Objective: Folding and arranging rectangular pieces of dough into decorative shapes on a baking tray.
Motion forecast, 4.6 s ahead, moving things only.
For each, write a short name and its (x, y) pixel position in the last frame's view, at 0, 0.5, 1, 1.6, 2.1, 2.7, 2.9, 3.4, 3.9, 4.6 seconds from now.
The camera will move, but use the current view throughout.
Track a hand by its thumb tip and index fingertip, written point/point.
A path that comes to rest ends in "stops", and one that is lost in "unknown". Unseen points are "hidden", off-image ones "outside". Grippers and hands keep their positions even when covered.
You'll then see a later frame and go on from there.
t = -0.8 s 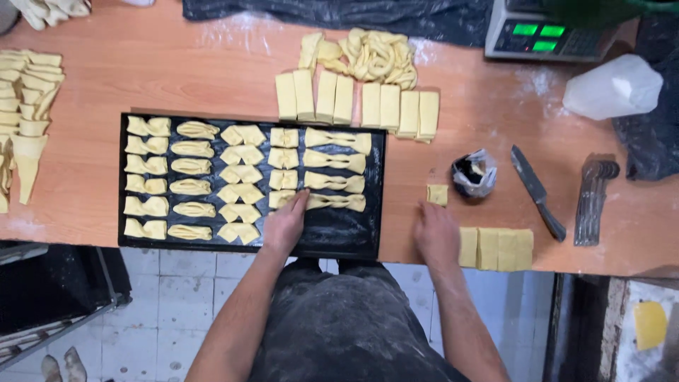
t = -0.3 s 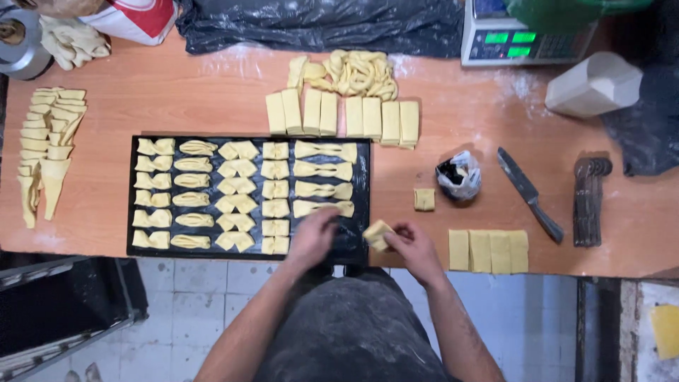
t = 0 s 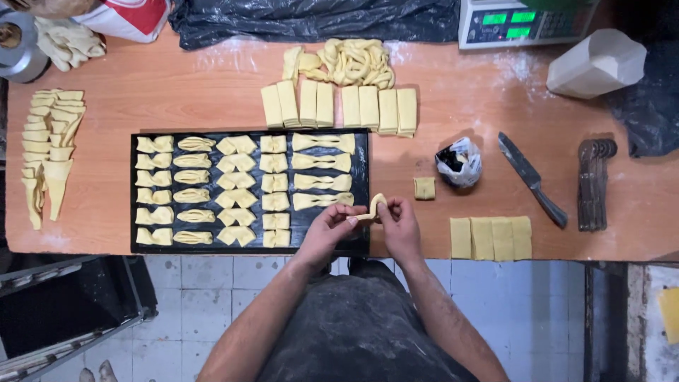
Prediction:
rectangular slit dough piece: (372, 210) (352, 216) (329, 248) (317, 257) (322, 245) (329, 218) (329, 220) (335, 215) (331, 207) (331, 207)
rectangular slit dough piece: (424, 188) (424, 188) (424, 188) (424, 188) (424, 188) (424, 188) (424, 188) (421, 186) (335, 222) (297, 273)
left hand: (353, 219)/(357, 211) (325, 249)/(325, 214) (249, 281)/(262, 263) (226, 290)/(237, 278) (269, 249)/(275, 241) (292, 209)/(288, 202) (292, 213)/(292, 207) (296, 220)/(302, 210) (307, 234)/(309, 218) (234, 295)/(250, 282)
right hand: (380, 207)/(382, 205) (342, 227)/(348, 217) (277, 274)/(281, 249) (280, 295)/(288, 282) (314, 245)/(314, 237) (334, 212)/(331, 203) (336, 214)/(331, 205) (413, 186)/(419, 178) (335, 223)/(336, 214) (256, 288)/(263, 256)

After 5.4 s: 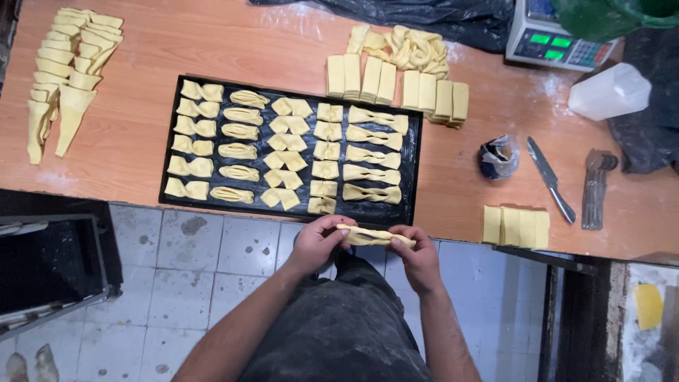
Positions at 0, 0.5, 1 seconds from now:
rectangular slit dough piece: (372, 237) (374, 204) (374, 209)
left hand: (344, 229)/(352, 222) (359, 194)/(359, 189) (362, 201)/(361, 193)
right hand: (395, 238)/(400, 240) (410, 201)/(413, 193) (412, 199)/(416, 193)

